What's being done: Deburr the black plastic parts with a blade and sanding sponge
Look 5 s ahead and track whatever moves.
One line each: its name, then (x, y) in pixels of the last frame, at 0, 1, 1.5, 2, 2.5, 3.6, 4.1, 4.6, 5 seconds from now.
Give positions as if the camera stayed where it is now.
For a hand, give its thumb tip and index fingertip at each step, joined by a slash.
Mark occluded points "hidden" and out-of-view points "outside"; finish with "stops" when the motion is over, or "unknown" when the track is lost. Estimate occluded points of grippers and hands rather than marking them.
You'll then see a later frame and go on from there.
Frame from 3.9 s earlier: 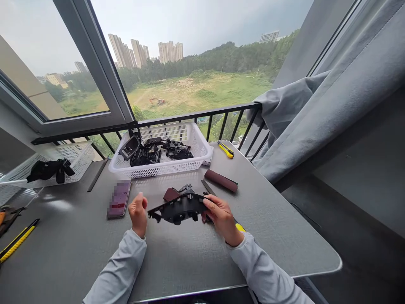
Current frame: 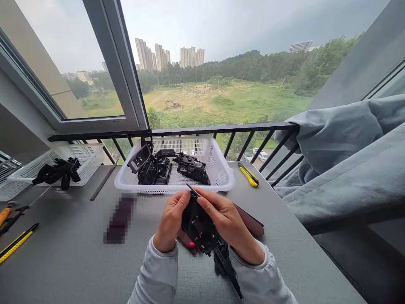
black molded plastic housing: (199, 226) (187, 206) (185, 204) (199, 227) (200, 225) (209, 204) (210, 209) (207, 211) (204, 213)
flat metal file with yellow and black handle: (218, 208) (248, 225) (253, 228) (216, 213) (216, 209) (241, 221) (267, 244) (273, 245) (264, 234)
left hand: (190, 191)/(199, 202) (198, 201)/(194, 204) (198, 199)/(191, 204) (183, 192)/(190, 206) (191, 193)/(191, 196) (202, 205)/(203, 195) (205, 215)/(207, 203) (202, 210)/(204, 203) (197, 202)/(197, 202)
right hand: (196, 198)/(186, 187) (207, 205)/(199, 194) (210, 205)/(202, 193) (200, 206)/(188, 196) (200, 202)/(189, 190) (220, 202)/(215, 209) (220, 211)/(216, 219) (222, 210)/(217, 217) (222, 202)/(216, 206)

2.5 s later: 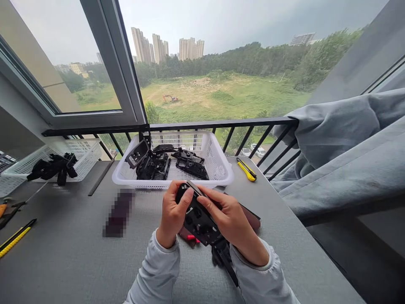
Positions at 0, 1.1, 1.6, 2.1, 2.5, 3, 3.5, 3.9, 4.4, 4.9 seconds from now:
black molded plastic housing: (199, 219) (207, 199) (209, 203) (205, 205) (202, 208) (202, 215) (200, 226) (202, 224) (203, 222) (205, 226)
flat metal file with yellow and black handle: (215, 203) (239, 215) (264, 237) (270, 237) (261, 227) (251, 224) (247, 226) (245, 223) (243, 217) (253, 225)
left hand: (189, 188)/(190, 190) (200, 199)/(202, 189) (203, 209)/(206, 197) (201, 205)/(203, 197) (196, 197)/(195, 196) (184, 185)/(182, 185) (183, 192)/(177, 189) (189, 194)/(183, 192) (186, 183)/(187, 192) (191, 186)/(190, 195)
right hand: (199, 196)/(188, 184) (219, 196)/(214, 203) (219, 205)/(215, 213) (221, 204)/(215, 211) (220, 196)/(215, 201) (212, 197)/(207, 203) (206, 207)/(201, 208) (207, 202)/(204, 205) (209, 197)/(197, 194) (206, 203)/(202, 211)

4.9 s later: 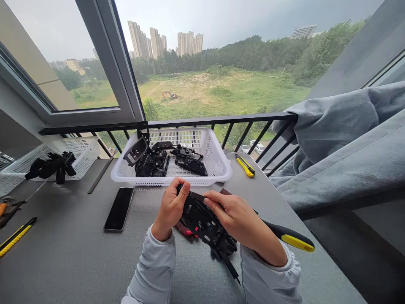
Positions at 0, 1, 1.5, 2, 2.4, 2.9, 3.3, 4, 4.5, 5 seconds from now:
black molded plastic housing: (202, 221) (203, 221) (205, 201) (200, 179) (195, 177) (196, 171) (197, 171) (192, 177) (187, 171) (182, 169)
flat metal file with yellow and black handle: (250, 220) (253, 221) (245, 205) (244, 208) (231, 207) (235, 219) (236, 220) (224, 203) (224, 204) (228, 200)
left hand: (190, 182)/(188, 191) (195, 185)/(188, 192) (177, 174)/(180, 177) (183, 181)/(173, 175) (179, 179)/(169, 178) (186, 180)/(175, 181) (184, 180)/(173, 181) (178, 178)/(165, 177) (182, 182)/(164, 171) (179, 184)/(164, 178)
right hand: (204, 198)/(200, 206) (206, 198)/(201, 206) (223, 185)/(215, 188) (225, 188)/(219, 195) (211, 187)/(204, 190) (201, 196)/(205, 207) (201, 195)/(204, 208) (206, 181)/(197, 179) (204, 183)/(196, 182) (209, 182)/(204, 186)

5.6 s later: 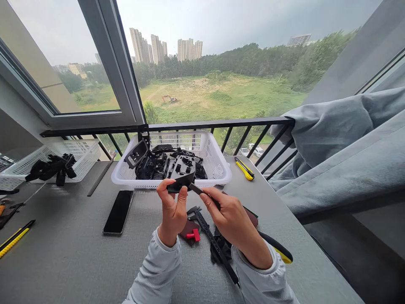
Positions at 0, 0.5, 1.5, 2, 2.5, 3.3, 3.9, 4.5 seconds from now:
black molded plastic housing: (181, 173) (183, 176) (196, 174) (181, 175) (177, 172) (177, 171) (190, 175) (192, 175)
flat metal file with yellow and black handle: (238, 220) (220, 210) (216, 212) (219, 206) (218, 213) (226, 215) (222, 204) (220, 203)
left hand: (184, 188)/(171, 183) (182, 185)/(161, 180) (186, 185)/(172, 175) (173, 182)/(164, 176) (180, 189)/(172, 181) (177, 186)/(171, 179) (187, 185)/(170, 186) (183, 181)/(169, 177)
right hand: (200, 194)/(195, 196) (200, 190)/(195, 193) (196, 192)/(187, 190) (199, 191)/(195, 190) (196, 196)/(189, 195) (199, 197)/(194, 200) (203, 186)/(197, 183) (205, 184)/(198, 178)

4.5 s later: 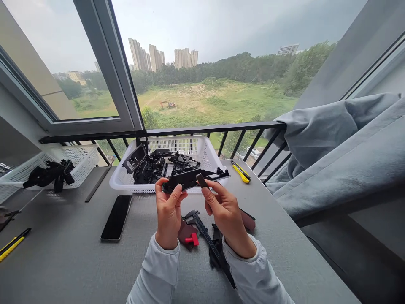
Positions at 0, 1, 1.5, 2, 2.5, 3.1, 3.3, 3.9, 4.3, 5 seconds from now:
black molded plastic housing: (189, 179) (178, 175) (180, 175) (185, 181) (183, 181) (173, 178) (175, 179) (178, 180) (178, 182) (163, 185)
flat metal file with yellow and black handle: (215, 205) (226, 220) (230, 221) (220, 207) (218, 207) (223, 219) (226, 220) (221, 206) (217, 206) (218, 210)
left hand: (180, 185)/(167, 181) (180, 194)/(182, 192) (180, 190)/(176, 190) (173, 190)/(163, 187) (177, 188)/(161, 182) (178, 196)/(169, 197) (179, 199)/(172, 199) (180, 191)/(164, 192) (177, 186)/(158, 179) (178, 192)/(164, 180)
right hand: (201, 187)/(194, 182) (196, 199)/(193, 208) (199, 200)/(194, 207) (213, 182)/(202, 185) (203, 187)/(197, 191) (196, 202)/(193, 209) (194, 200)/(192, 207) (206, 189)/(199, 190) (204, 186)/(197, 185) (198, 195)/(192, 189)

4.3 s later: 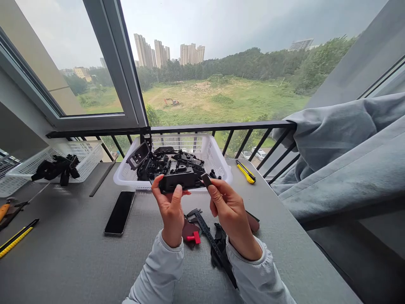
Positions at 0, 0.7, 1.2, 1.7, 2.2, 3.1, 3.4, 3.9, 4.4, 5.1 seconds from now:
black molded plastic housing: (182, 180) (166, 182) (165, 181) (173, 182) (171, 181) (158, 187) (158, 188) (157, 189) (172, 181) (177, 178)
flat metal file with yellow and black handle: (221, 205) (223, 209) (243, 228) (225, 210) (220, 209) (228, 217) (231, 219) (233, 218) (221, 207) (221, 208)
left hand: (181, 184)/(162, 176) (181, 189)/(167, 178) (185, 191)/(178, 179) (181, 187)/(165, 174) (190, 186)/(163, 173) (186, 193)/(167, 178) (186, 192)/(166, 176) (186, 194)/(167, 179) (184, 186)/(164, 170) (185, 192)/(169, 168)
right hand: (209, 185)/(202, 183) (202, 193)/(196, 187) (203, 197)/(195, 189) (204, 192)/(200, 181) (199, 192)/(192, 185) (201, 194)/(200, 202) (201, 194)/(200, 203) (205, 192)/(204, 202) (204, 187)/(197, 186) (205, 191)/(196, 190)

